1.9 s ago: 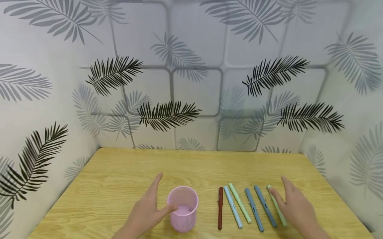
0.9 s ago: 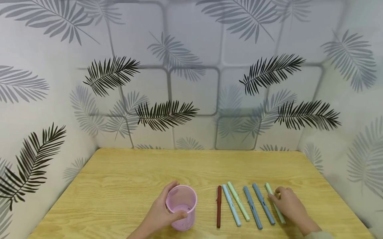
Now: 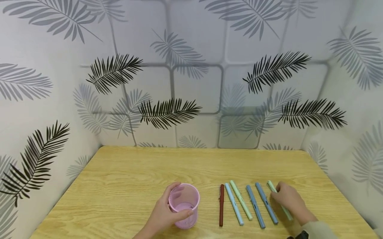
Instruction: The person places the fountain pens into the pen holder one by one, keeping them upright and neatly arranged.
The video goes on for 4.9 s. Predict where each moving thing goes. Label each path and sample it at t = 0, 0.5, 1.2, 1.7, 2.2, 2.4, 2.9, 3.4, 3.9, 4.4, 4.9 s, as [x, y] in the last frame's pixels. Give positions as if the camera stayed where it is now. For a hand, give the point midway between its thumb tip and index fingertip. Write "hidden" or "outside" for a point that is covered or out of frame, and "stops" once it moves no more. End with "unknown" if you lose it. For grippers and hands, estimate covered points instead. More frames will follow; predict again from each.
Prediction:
light green fountain pen: [279, 200] [282, 199] [282, 194] [277, 193] [268, 190] [263, 191] [250, 187] [239, 184] [229, 179] [216, 176] [203, 178]
right hand: [269, 187] [271, 185] [272, 179] [266, 177] [258, 175] [254, 174] [244, 172] [235, 173] [227, 169] [214, 167] [203, 169]

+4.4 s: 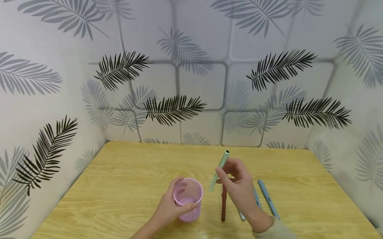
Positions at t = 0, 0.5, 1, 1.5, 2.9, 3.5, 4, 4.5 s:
light green fountain pen: [219, 171] [206, 172] [204, 178] [202, 184] [194, 195] stops
right hand: [217, 162] [206, 164] [204, 168] [202, 174] [209, 178] [215, 178] [225, 177] [236, 179]

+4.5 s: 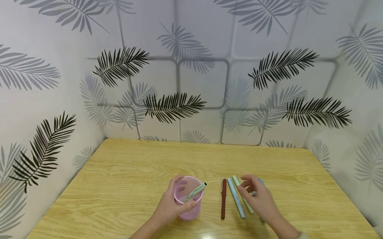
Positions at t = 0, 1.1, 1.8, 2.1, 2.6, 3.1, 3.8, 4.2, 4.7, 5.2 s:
slate blue fountain pen: [262, 182] [262, 182] [264, 199] [264, 200] [265, 198] [265, 199] [261, 194] [254, 191] [246, 188] [240, 183]
right hand: [236, 177] [255, 179] [258, 183] [260, 184] [260, 186] [259, 186] [253, 180] [248, 177] [240, 175] [236, 173]

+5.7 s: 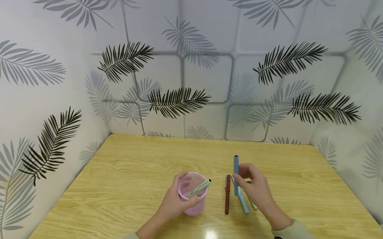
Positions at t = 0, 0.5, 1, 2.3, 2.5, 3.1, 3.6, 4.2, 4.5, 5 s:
slate blue fountain pen: [236, 175] [229, 167] [220, 162] [206, 171] [206, 174] [197, 180] stops
right hand: [232, 167] [227, 162] [219, 156] [206, 164] [207, 165] [210, 167] [215, 168] [222, 170] [226, 171] [232, 172]

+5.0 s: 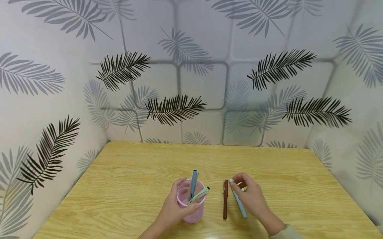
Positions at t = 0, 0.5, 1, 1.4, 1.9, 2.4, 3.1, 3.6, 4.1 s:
slate blue fountain pen: [256, 196] [256, 196] [256, 196] [256, 196] [258, 200] [258, 198] [257, 187] [254, 183] [251, 177]
right hand: [229, 177] [240, 176] [247, 178] [248, 183] [250, 185] [250, 186] [252, 180] [249, 177] [247, 172]

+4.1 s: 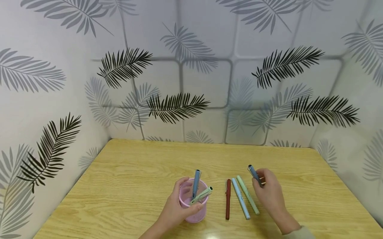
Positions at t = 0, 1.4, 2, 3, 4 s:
slate blue fountain pen: [257, 179] [233, 186] [221, 186] [207, 194] [203, 197]
right hand: [250, 172] [230, 176] [222, 178] [210, 187] [209, 188]

